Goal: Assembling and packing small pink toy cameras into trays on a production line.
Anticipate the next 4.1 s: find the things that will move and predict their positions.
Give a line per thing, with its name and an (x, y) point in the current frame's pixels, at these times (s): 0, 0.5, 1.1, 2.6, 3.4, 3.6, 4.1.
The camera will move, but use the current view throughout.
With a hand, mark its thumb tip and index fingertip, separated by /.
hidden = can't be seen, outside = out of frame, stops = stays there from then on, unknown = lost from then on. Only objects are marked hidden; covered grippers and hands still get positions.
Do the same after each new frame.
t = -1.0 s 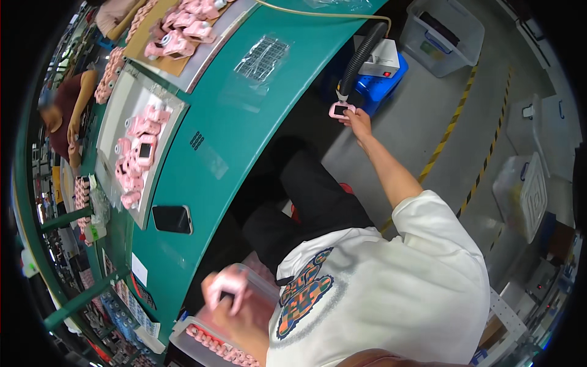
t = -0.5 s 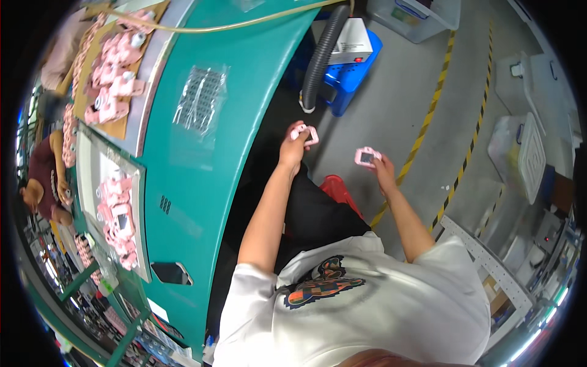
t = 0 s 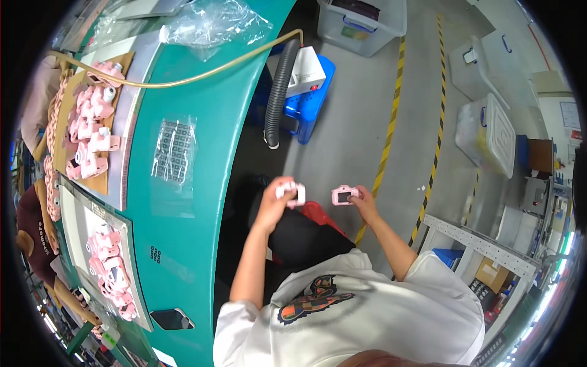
pink toy camera: (345, 196) (210, 217) (124, 101) (120, 108) (107, 106) (98, 107) hidden
pink toy camera: (292, 194) (221, 301) (110, 184) (189, 268) stops
pile of pink toy cameras: (94, 124) (94, 124) (94, 124) (94, 124) (92, 120) (86, 116) (73, 108)
left hand: (293, 192)/(293, 181) (210, 307)/(200, 277) (116, 183)/(104, 177) (199, 270)/(179, 263) (207, 267)/(186, 258) (208, 268)/(185, 260) (206, 269)/(182, 262)
right hand: (352, 197)/(351, 192) (226, 229)/(229, 204) (126, 117)/(139, 100) (124, 143)/(121, 95) (110, 121)/(99, 94) (103, 117)/(92, 94) (86, 107)/(79, 94)

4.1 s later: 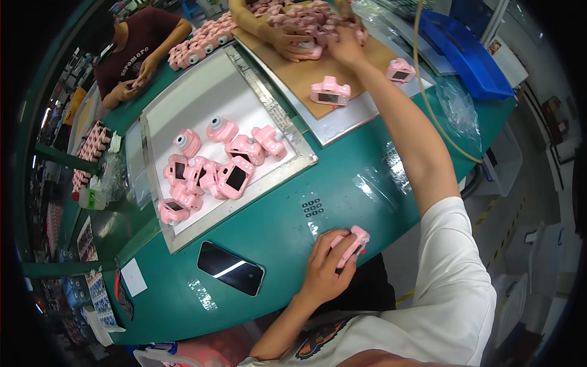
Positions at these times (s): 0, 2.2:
pink toy camera: (351, 246) (358, 205)
left hand: (352, 257)/(356, 236) (360, 219)/(349, 198)
right hand: (327, 42)/(329, 27) (395, 173)/(380, 154)

